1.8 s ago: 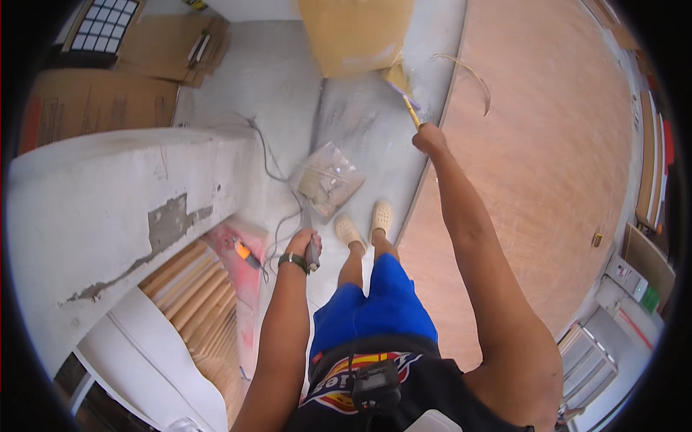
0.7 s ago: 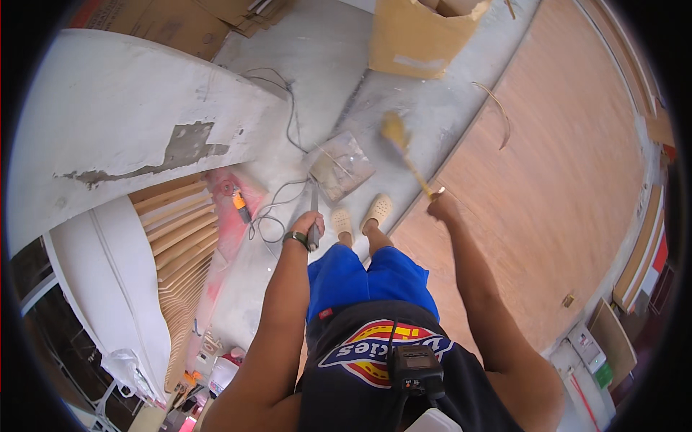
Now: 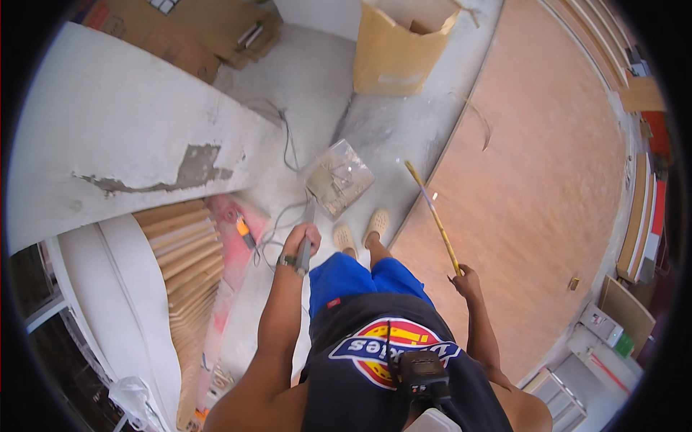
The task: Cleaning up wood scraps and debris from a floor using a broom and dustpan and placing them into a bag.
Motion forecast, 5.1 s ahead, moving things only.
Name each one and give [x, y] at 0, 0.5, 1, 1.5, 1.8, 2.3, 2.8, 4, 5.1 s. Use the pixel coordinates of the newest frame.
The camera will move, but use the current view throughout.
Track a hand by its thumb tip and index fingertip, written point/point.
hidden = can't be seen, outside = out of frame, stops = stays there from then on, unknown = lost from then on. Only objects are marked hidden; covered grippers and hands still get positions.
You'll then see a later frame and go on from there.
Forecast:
yellow-handled broom: [435, 213] [447, 238] [448, 238] [448, 241] [448, 241] [450, 238] [448, 248] [417, 273] [333, 300]
long-handled metal dustpan: [337, 180] [317, 28] outside outside outside outside outside [509, 259] [420, 347]
flat debris scraps: [331, 184] [300, 39] outside [444, 17] hidden hidden hidden hidden hidden
left hand: [313, 226]/[306, 231] [238, 175]/[243, 178] [352, 43]/[346, 50] [379, 72]/[371, 68] [373, 82]/[362, 68] [322, 94]/[318, 70] [347, 71]/[340, 50] [532, 199]/[532, 192] [459, 317]/[467, 316]
right hand: [456, 277]/[460, 264] [445, 286]/[449, 282] [443, 286]/[445, 282] [439, 292]/[444, 284] [439, 292]/[444, 284] [433, 280]/[433, 282] [429, 277]/[427, 277] [389, 237]/[382, 236] [337, 239]/[335, 230]

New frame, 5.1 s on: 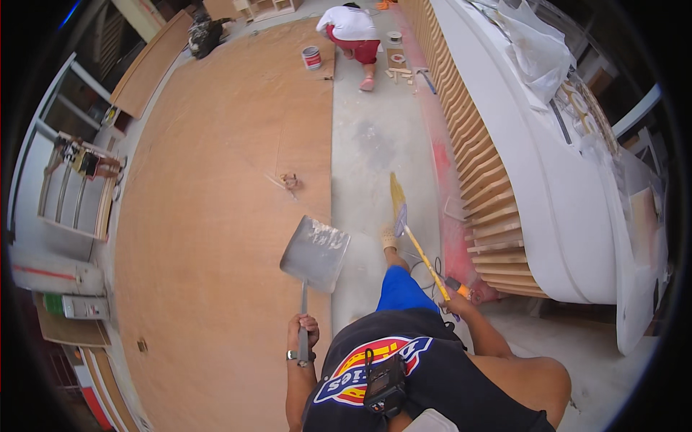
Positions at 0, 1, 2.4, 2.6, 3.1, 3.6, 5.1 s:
yellow-handled broom: [410, 234] [426, 111] [416, 31] [413, 31] [404, 33] [403, 35] [408, 58]
long-handled metal dustpan: [315, 254] [339, 102] [365, 72] [365, 77] [368, 84] [365, 85] [351, 104]
left hand: [305, 313]/[300, 320] [325, 123]/[322, 125] [347, 74]/[346, 74] [347, 78]/[347, 76] [355, 79]/[357, 77] [354, 81]/[359, 81] [333, 109]/[340, 109]
right hand: [440, 302]/[442, 305] [450, 149]/[451, 156] [433, 46]/[435, 47] [430, 43]/[432, 44] [426, 43]/[425, 43] [433, 44]/[432, 44] [433, 63]/[433, 65]

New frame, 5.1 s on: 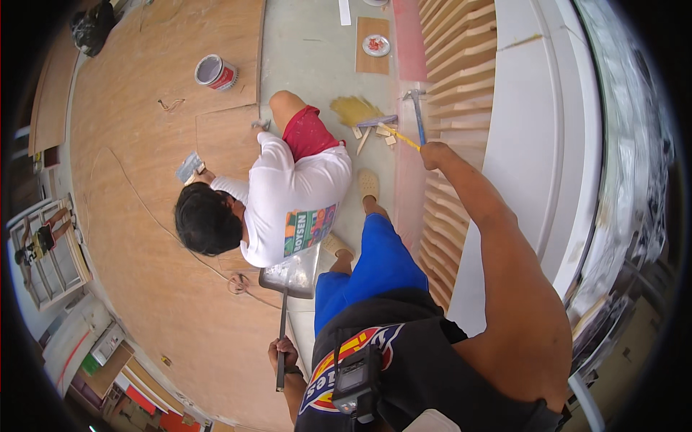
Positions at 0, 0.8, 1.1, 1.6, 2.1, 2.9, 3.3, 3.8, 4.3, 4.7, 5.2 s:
yellow-handled broom: [387, 129] [382, 241] [399, 250] [378, 237] [360, 293] [335, 307] [271, 293] [302, 280] [335, 314] [346, 331] [376, 347]
long-handled metal dustpan: [290, 275] [291, 294] [299, 303] [294, 306] [283, 319] [274, 333] [269, 337] [271, 328] [275, 327] [281, 339] [293, 355]
pile of small wood scraps: [375, 135] [369, 232] [365, 237] [365, 237] [353, 264] [363, 262] stops
left hand: [275, 339]/[282, 336] [277, 350]/[278, 353] [283, 359]/[287, 361] [274, 355]/[277, 357] [265, 353]/[263, 357] [268, 366]/[267, 369] [269, 375]/[268, 378] [269, 371]/[269, 372] [262, 366]/[260, 368] [260, 363]/[259, 368] [269, 369]/[269, 376]
right hand: [431, 160]/[429, 158] [414, 280]/[415, 275] [425, 294]/[429, 283] [387, 274]/[387, 267] [383, 329]/[383, 317] [373, 342]/[370, 330] [314, 317]/[312, 312] [327, 300]/[325, 301] [358, 348]/[357, 347] [358, 360]/[358, 357] [378, 385]/[384, 374]

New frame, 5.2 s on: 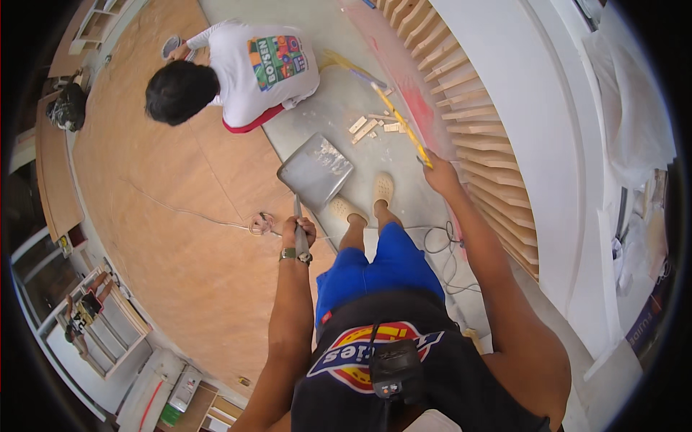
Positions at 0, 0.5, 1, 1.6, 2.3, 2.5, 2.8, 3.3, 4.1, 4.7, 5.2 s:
yellow-handled broom: [384, 98] [389, 108] [389, 137] [414, 202] [370, 177] [405, 157] [416, 131] [390, 173] [373, 190] [367, 210] [282, 293]
long-handled metal dustpan: [315, 173] [327, 146] [354, 123] [338, 118] [338, 123] [341, 125] [339, 135] [331, 171] [327, 191] [321, 218] [312, 311]
pile of small wood scraps: [375, 126] [375, 126] [369, 136] [369, 127] [343, 127] [345, 123] [343, 133] [333, 170] [329, 193] [328, 219] [313, 298]
left hand: [297, 214]/[299, 220] [307, 174]/[307, 176] [333, 142]/[331, 145] [297, 138]/[294, 142] [305, 143]/[302, 149] [297, 148]/[297, 155] [302, 181]/[308, 187] [320, 206]/[325, 210] [331, 217]/[335, 217] [351, 271]/[346, 281] [397, 334]/[402, 341]
right hand: [430, 166]/[427, 148] [411, 164]/[412, 152] [404, 187]/[406, 184] [386, 261]/[393, 255] [386, 268]/[390, 254] [419, 241]/[424, 224] [426, 171]/[426, 166] [427, 215]/[425, 205] [428, 215]/[421, 204] [476, 235]/[462, 215] [384, 228]/[355, 225]

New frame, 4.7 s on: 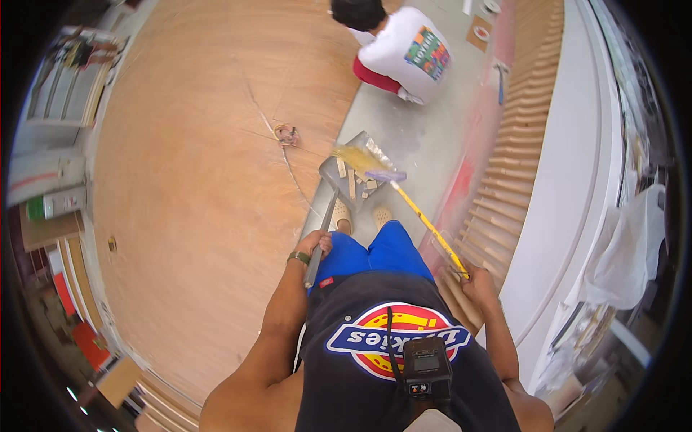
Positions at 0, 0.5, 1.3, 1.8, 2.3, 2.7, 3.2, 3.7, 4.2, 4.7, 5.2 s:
yellow-handled broom: [405, 197] [289, 185] [260, 257] [238, 310] [217, 337] [208, 407] [245, 419] [258, 417] [224, 392] [197, 378] [178, 314]
long-handled metal dustpan: [355, 173] [284, 229] [247, 417] outside outside outside outside outside outside [192, 404] [182, 322]
pile of small wood scraps: [355, 180] [288, 222] [256, 406] outside hidden hidden hidden hidden hidden hidden hidden
left hand: [331, 233]/[321, 236] [327, 317]/[326, 326] [291, 418]/[296, 420] [288, 421]/[290, 418] [287, 407]/[293, 407] [286, 409]/[292, 411] [294, 407]/[299, 410] [289, 407]/[294, 408] [272, 407]/[276, 409] [215, 379]/[220, 381] [223, 370]/[226, 370]
right hand: [465, 279]/[465, 258] [440, 207]/[418, 188] [291, 218]/[285, 217] [255, 271]/[251, 269] [220, 296]/[219, 297] [214, 368]/[211, 369] [229, 378]/[233, 378] [241, 374]/[243, 367] [224, 357]/[224, 353] [201, 377]/[206, 376] [176, 318]/[177, 314]

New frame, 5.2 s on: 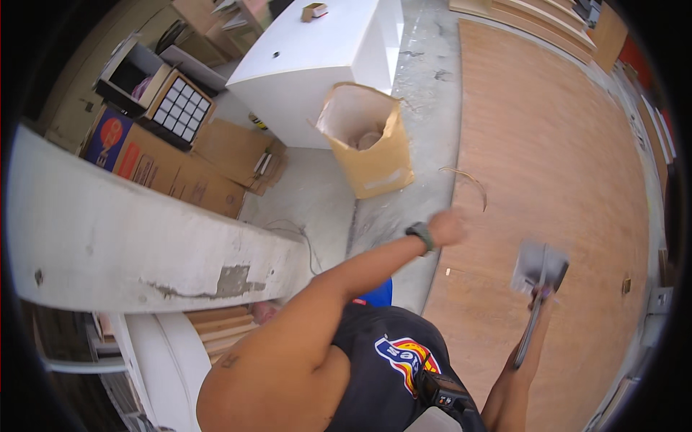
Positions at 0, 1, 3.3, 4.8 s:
yellow-handled broom: [541, 289] [412, 393] [603, 379] [665, 216]
long-handled metal dustpan: [540, 269] [436, 383] [610, 364] [664, 202]
brown paper sack: [365, 140] [451, 149] [601, 222] [629, 140]
left hand: [466, 231]/[461, 221] [465, 109]/[460, 108] [612, 223]/[607, 217] [630, 117]/[623, 110]
right hand: [547, 282]/[543, 288] [421, 380]/[419, 375] [599, 374]/[597, 374] [663, 212]/[662, 212]

